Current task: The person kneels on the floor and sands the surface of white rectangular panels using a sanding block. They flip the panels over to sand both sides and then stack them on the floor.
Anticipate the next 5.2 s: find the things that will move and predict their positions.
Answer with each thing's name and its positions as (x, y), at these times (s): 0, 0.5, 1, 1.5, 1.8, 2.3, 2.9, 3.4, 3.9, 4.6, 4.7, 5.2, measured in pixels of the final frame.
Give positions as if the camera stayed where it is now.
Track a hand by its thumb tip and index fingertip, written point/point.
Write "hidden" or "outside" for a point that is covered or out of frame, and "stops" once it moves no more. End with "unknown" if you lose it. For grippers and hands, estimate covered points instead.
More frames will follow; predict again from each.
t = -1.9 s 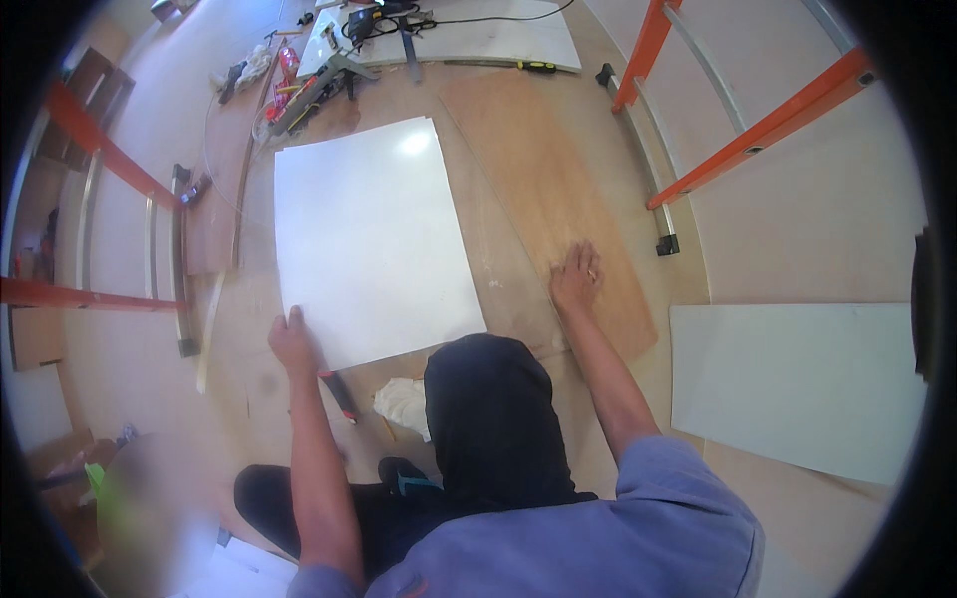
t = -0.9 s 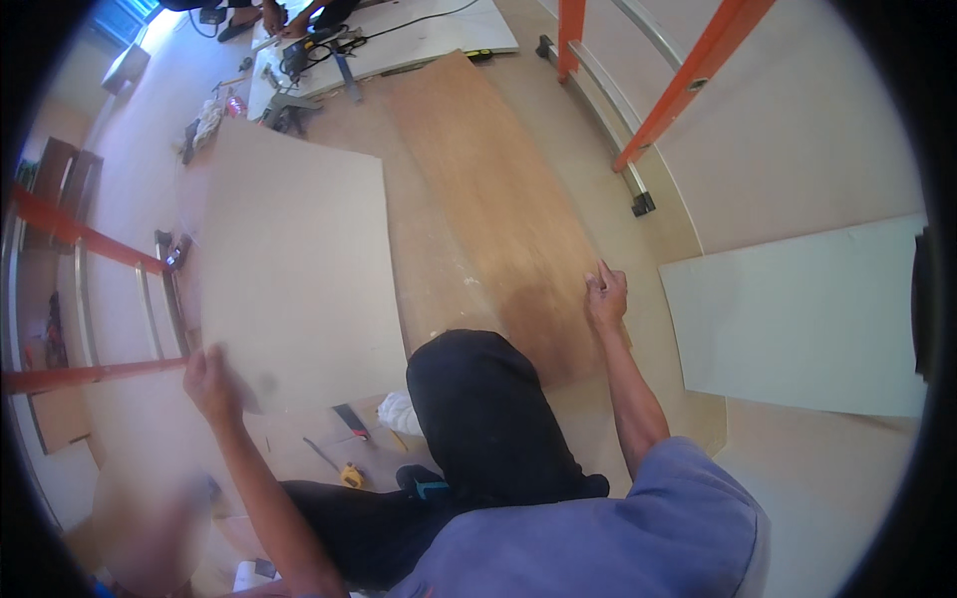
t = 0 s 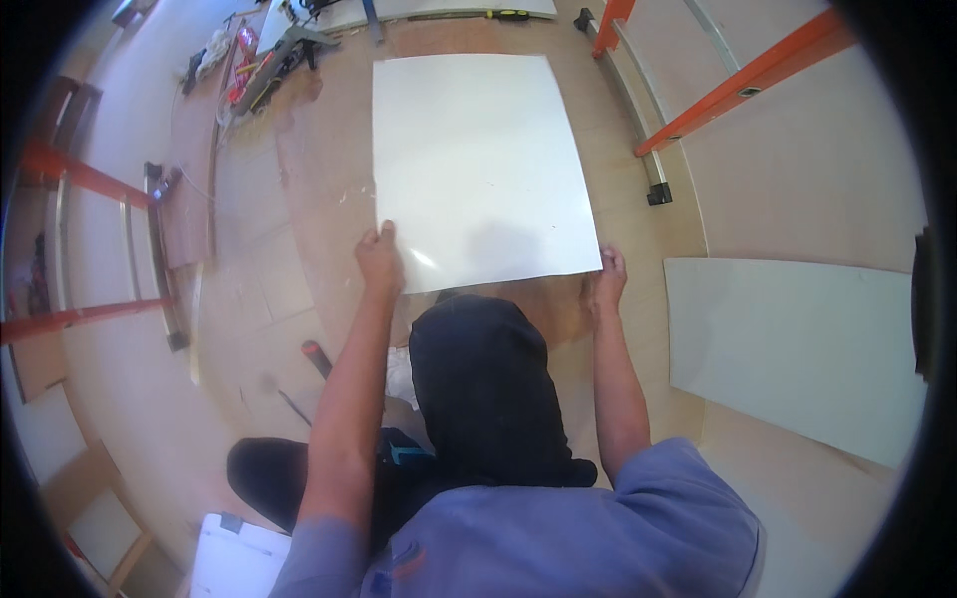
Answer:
white laminate panel: (478, 167) (479, 172) (483, 170) (483, 170) (477, 166) (461, 164) (477, 155) (455, 161) (470, 157) (483, 113) (514, 128) (554, 55)
left hand: (391, 224)/(394, 235) (376, 267)/(371, 264) (287, 358)/(281, 340) (282, 361)/(277, 342) (286, 342)/(282, 321) (272, 354)/(265, 335) (303, 328)/(294, 306) (303, 333)/(294, 311) (301, 359)/(290, 337) (338, 310)/(330, 288) (332, 306)/(323, 289) (352, 307)/(343, 278)
right hand: (607, 252)/(610, 244) (491, 240)/(501, 209) (596, 217)/(628, 207) (625, 255)/(650, 259) (547, 249)/(561, 224) (552, 240)/(556, 228) (556, 240)/(580, 222) (465, 248)/(473, 202) (398, 237)/(411, 184) (473, 165)/(462, 132) (512, 138)/(497, 99) (690, 94)/(686, 27)

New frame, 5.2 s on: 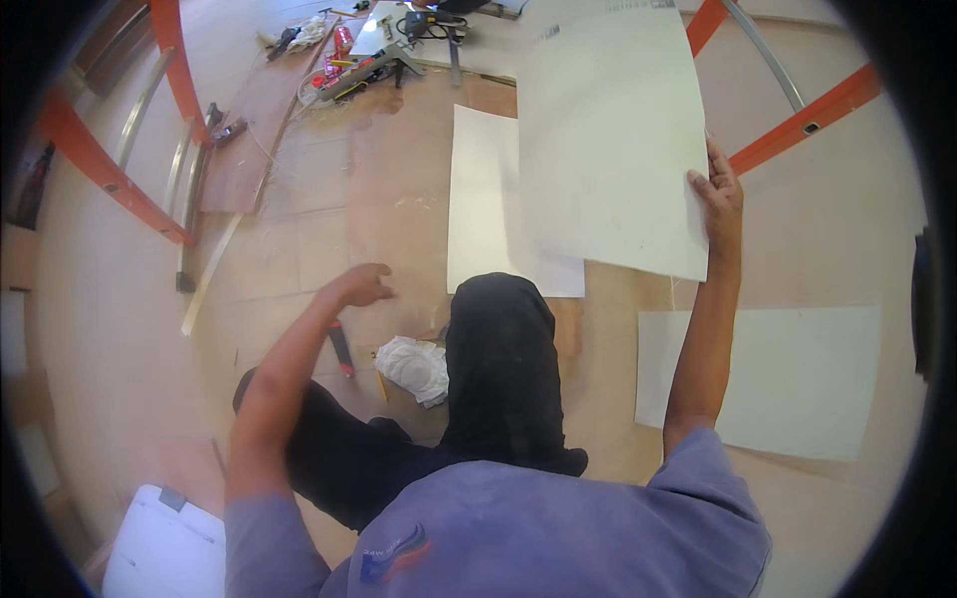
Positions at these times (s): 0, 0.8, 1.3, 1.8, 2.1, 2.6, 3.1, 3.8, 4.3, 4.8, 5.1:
white laminate panel: (613, 138) (589, 170) (528, 220) (538, 214) (518, 226) stops
white laminate panel: (490, 202) (466, 156) (411, 117) (421, 207) (374, 204) (407, 186) stops
dark folded sandpaper: (457, 333) (457, 333) (457, 333) (457, 333) (457, 333) (457, 333) (476, 316) (524, 285) (528, 301) (496, 266) (529, 278)
left hand: (393, 293)/(387, 268) (404, 187)/(393, 178) (336, 205)/(346, 179) (473, 289)/(470, 267) (435, 272)/(431, 253) (417, 364)/(407, 343) (463, 363)/(461, 349) (522, 304)/(530, 285) (518, 316)/(535, 303) (485, 254)/(484, 245) (531, 273)/(514, 257)
right hand: (691, 173)/(696, 136) (655, 213)/(657, 185) (586, 269)/(591, 262) (503, 269)/(514, 242) (494, 273)/(503, 245) (521, 274)/(542, 253) (524, 295)/(541, 272) (550, 288)/(573, 283) (566, 298)/(577, 294) stops

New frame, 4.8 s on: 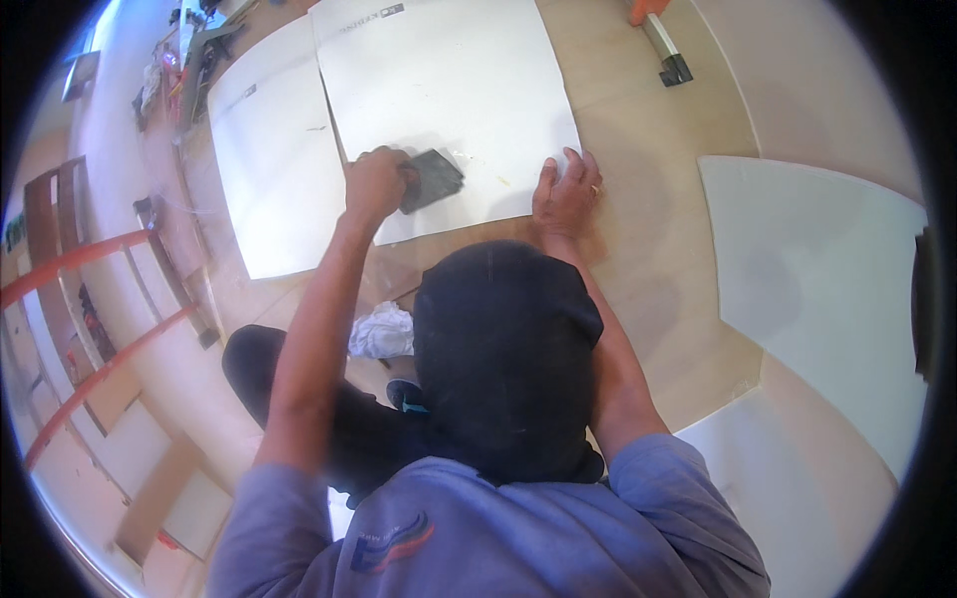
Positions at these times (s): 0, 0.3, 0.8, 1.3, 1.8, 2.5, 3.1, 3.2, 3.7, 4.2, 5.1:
dark folded sandpaper: (426, 179) (477, 175) (510, 199) (483, 158) (437, 132) (466, 203) (429, 190) (408, 184) (405, 196) (408, 197) (291, 212)
left hand: (406, 171)/(403, 157) (482, 164)/(449, 151) (502, 179)/(484, 179) (474, 155)/(478, 151) (437, 126)/(431, 134) (463, 209)/(459, 194) (437, 211)/(446, 189) (412, 201)/(418, 178) (437, 220)/(425, 187) (434, 216)/(429, 189) (294, 218)/(290, 208)
right hand: (549, 162)/(568, 151) (551, 164)/(573, 152) (553, 166)/(570, 154) (557, 167)/(571, 155) (549, 164)/(564, 151) (548, 164)/(569, 152) (484, 189)/(483, 159) (482, 189)/(480, 160) (479, 170)/(481, 167) (487, 156)/(494, 155) (386, 235)/(383, 217)

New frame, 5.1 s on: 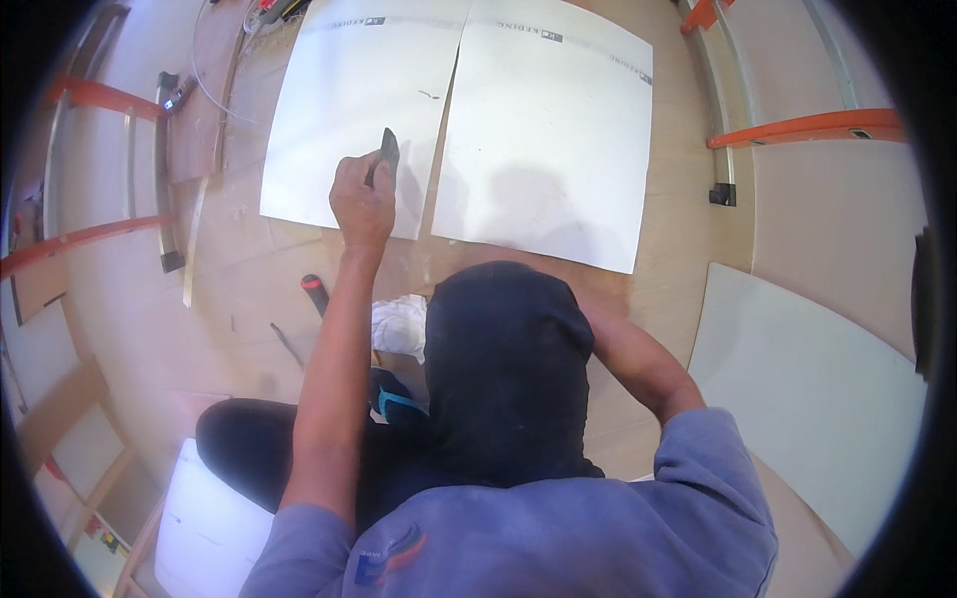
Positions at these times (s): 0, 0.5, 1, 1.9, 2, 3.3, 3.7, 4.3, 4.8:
dark folded sandpaper: (384, 158) (403, 176) (402, 191) (404, 207) (411, 206) stops
left hand: (381, 166)/(382, 154) (396, 179)/(392, 171) (391, 183)/(387, 175) (400, 194)/(397, 187) stops
right hand: (470, 229)/(466, 210) (490, 149)/(491, 149) (496, 187)/(510, 192) (526, 170)/(526, 163) (509, 175)/(507, 161) (494, 110)/(486, 90) stops

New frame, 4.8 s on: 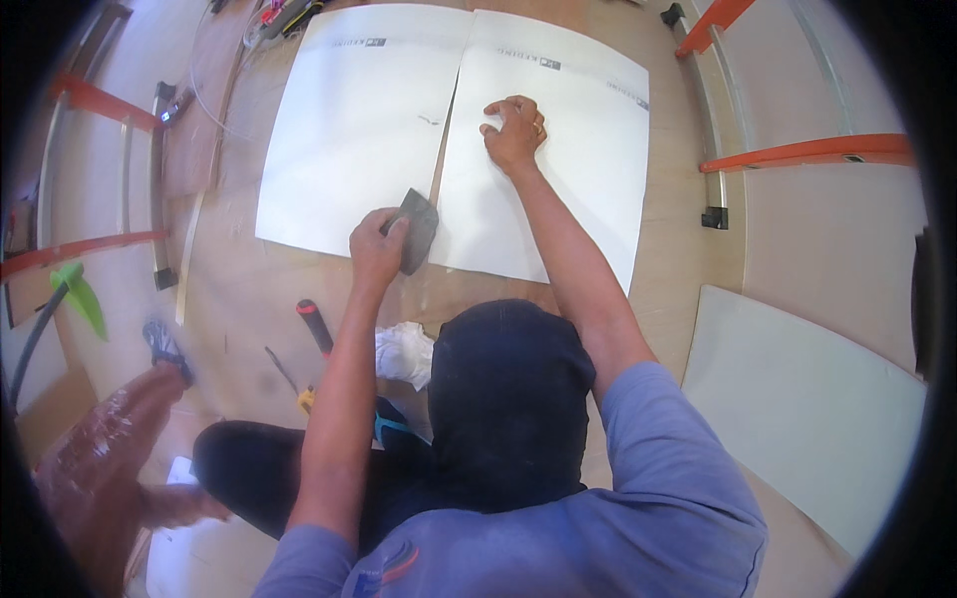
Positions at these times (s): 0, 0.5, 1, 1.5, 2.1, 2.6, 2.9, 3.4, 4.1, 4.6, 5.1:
right hand: (490, 131)/(491, 114) (498, 143)/(488, 135) (495, 148)/(487, 138) (483, 152)/(484, 135) (489, 145)/(488, 134) (492, 145)/(495, 124) (491, 159)/(492, 134) (477, 156)/(485, 128) (533, 171)/(553, 138) (540, 180)/(550, 155) (539, 181)/(543, 158)

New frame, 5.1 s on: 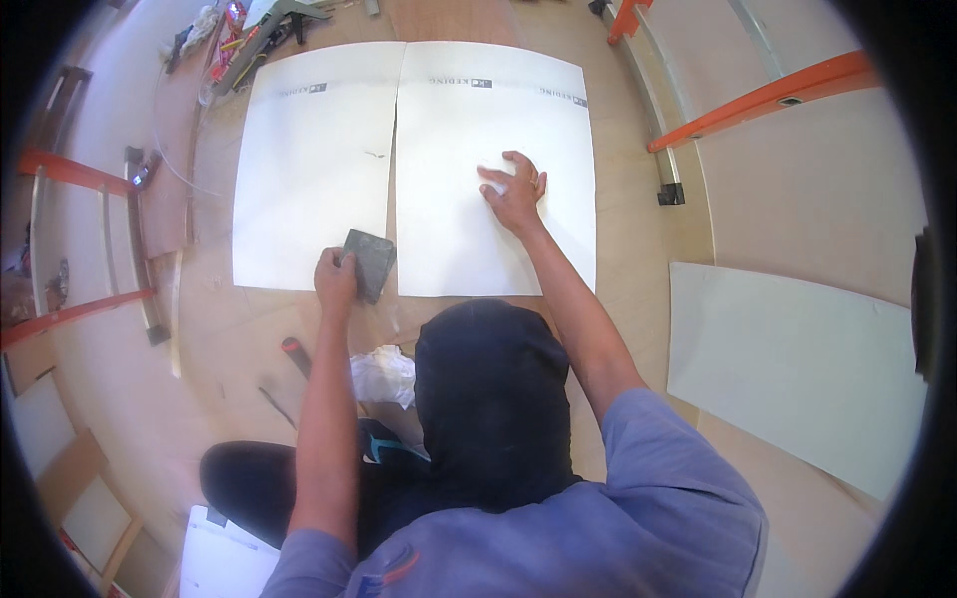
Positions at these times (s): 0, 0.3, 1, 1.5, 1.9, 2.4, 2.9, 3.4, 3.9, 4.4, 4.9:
dark folded sandpaper: (369, 263) (372, 263) (373, 264) (361, 266) (359, 266) (347, 242) (464, 234) (472, 237) stops
left hand: (352, 254)/(347, 253) (353, 254)/(348, 254) (353, 254)/(347, 253) (348, 254)/(345, 255) (346, 253)/(342, 253) (336, 235)/(332, 240) (480, 255)/(487, 239) stops
right hand: (485, 194)/(486, 171) (480, 192)/(492, 166) (480, 193)/(487, 165) (540, 223)/(568, 201) (440, 242)/(451, 206) (600, 252)/(628, 237) (560, 272)/(590, 257) (563, 268)/(575, 257) (562, 269)/(580, 260) (571, 249)/(595, 236) (467, 196)/(467, 162)

